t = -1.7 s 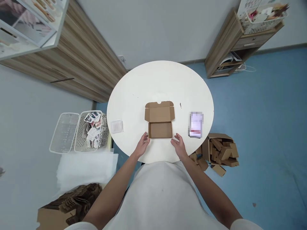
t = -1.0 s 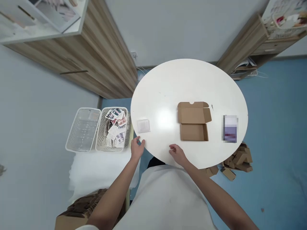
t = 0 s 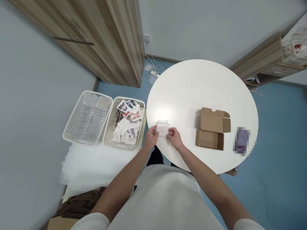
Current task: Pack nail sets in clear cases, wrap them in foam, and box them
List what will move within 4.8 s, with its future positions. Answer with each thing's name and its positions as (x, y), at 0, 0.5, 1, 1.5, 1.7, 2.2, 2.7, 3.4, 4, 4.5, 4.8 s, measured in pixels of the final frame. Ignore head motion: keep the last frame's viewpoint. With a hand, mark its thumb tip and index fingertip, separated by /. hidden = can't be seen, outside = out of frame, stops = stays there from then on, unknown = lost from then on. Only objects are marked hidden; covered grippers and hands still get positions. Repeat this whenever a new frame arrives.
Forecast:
brown cardboard mailer box: (212, 130) (212, 130) (212, 130) (212, 130) (212, 130) (211, 134) (211, 135) (214, 146) (209, 146) (214, 148) (215, 148)
foam-wrapped nail case: (163, 129) (192, 136) (210, 138) (206, 137) (209, 138) (208, 143) (208, 143) hidden hidden hidden hidden
left hand: (158, 132)/(157, 126) (187, 140)/(185, 132) (210, 145)/(211, 138) (206, 146)/(203, 135) (208, 145)/(206, 136) (201, 144)/(196, 142) (201, 123)/(198, 126) (208, 144)/(201, 139) (206, 160)/(197, 144) (207, 156)/(202, 142) (207, 152)/(204, 142)
right hand: (168, 135)/(169, 131) (198, 145)/(199, 141) (217, 147)/(215, 141) (209, 148)/(208, 140) (213, 149)/(212, 139) (222, 152)/(218, 142) (241, 127)/(224, 126) (237, 146)/(225, 142) (221, 158)/(220, 145) (232, 157)/(228, 145) (238, 154)/(228, 145)

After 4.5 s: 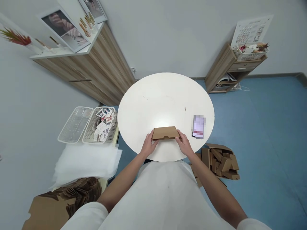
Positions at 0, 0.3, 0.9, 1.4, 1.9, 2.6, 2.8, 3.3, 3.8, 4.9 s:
brown cardboard mailer box: (166, 134) (166, 134) (166, 133) (164, 132) (162, 140) (161, 143) (161, 143) (162, 143) (213, 165) hidden
left hand: (157, 140)/(153, 130) (156, 137)/(155, 129) (155, 136)/(154, 131) (156, 135)/(153, 131) (152, 144)/(151, 138) (150, 151)/(150, 144) (151, 148)/(150, 140) (153, 147)/(154, 138) (202, 165)/(204, 152) (212, 170)/(206, 163)
right hand: (177, 137)/(178, 130) (178, 133)/(177, 129) (177, 135)/(177, 131) (176, 137)/(176, 130) (170, 148)/(173, 141) (164, 159)/(167, 153) (168, 156)/(174, 150) (167, 150)/(173, 144) (220, 178)/(223, 173) (236, 187)/(244, 184)

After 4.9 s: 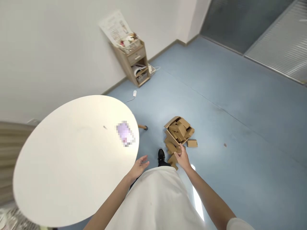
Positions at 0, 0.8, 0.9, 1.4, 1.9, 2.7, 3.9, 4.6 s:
left hand: (150, 162)/(149, 157) outside outside outside outside outside outside outside
right hand: (176, 153)/(181, 144) outside/(89, 227) outside outside outside outside outside outside

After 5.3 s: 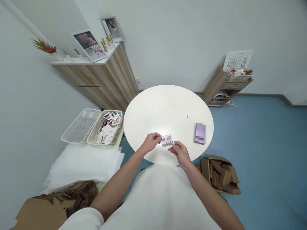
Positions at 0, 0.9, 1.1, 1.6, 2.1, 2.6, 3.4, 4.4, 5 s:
card of purple press-on nails: (167, 141) (171, 142) (168, 142) (154, 138) (143, 141) (139, 141) (135, 134) (132, 130) (131, 130)
left hand: (163, 138)/(163, 140) (167, 137)/(167, 140) (164, 138)/(164, 141) (148, 137)/(149, 139) (139, 145)/(141, 138) (136, 147)/(136, 139) (130, 144)/(132, 136) (129, 140)/(130, 133) (127, 146)/(126, 138)
right hand: (173, 145)/(174, 145) (175, 138)/(173, 136) (173, 137)/(172, 134) (154, 146)/(159, 134) (145, 146)/(147, 136) (140, 147)/(143, 137) (133, 145)/(135, 137) (131, 141)/(133, 135) (133, 148)/(134, 138)

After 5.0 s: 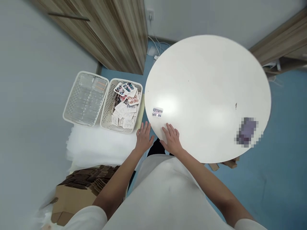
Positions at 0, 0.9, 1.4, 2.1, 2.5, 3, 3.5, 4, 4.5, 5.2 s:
clear plastic hinged case: hidden hidden hidden (86, 88) (91, 85) (93, 87) (91, 90) (79, 119) (128, 189) (224, 176)
left hand: (153, 135)/(151, 125) (161, 175)/(155, 161) (131, 185)/(128, 168) (94, 131)/(97, 123) (97, 92)/(96, 91) (102, 93)/(100, 92) (96, 96)/(94, 97) (78, 120)/(79, 115) (125, 179)/(121, 169) (223, 182)/(217, 164)
right hand: (162, 140)/(163, 128) (172, 172)/(164, 167) (139, 165)/(133, 160) (110, 106)/(106, 99) (102, 87)/(99, 83) (102, 90)/(101, 88) (99, 93)/(99, 92) (92, 115)/(92, 106) (135, 185)/(136, 168) (219, 172)/(219, 166)

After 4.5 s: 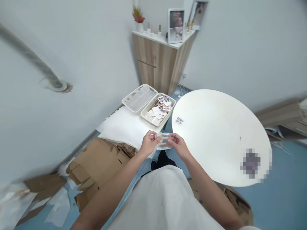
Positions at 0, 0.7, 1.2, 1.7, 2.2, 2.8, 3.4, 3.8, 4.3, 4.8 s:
clear plastic hinged case: (164, 141) (229, 156) (235, 156) (231, 153) (222, 148) (222, 149) (224, 151) (225, 153) (226, 158) (228, 159)
left hand: (161, 137)/(156, 135) (228, 163)/(224, 153) (230, 153)/(225, 150) (225, 150)/(218, 143) (214, 156)/(215, 140) (212, 154)/(214, 140) (214, 156)/(215, 143) (215, 158)/(216, 145) (216, 163)/(218, 150) (217, 159)/(216, 150)
right hand: (169, 139)/(168, 136) (225, 160)/(225, 158) (240, 162)/(237, 154) (236, 158)/(233, 151) (224, 157)/(226, 150) (218, 160)/(224, 151) (222, 161)/(225, 152) (224, 163)/(226, 155) (225, 169)/(228, 161) (232, 165)/(231, 158)

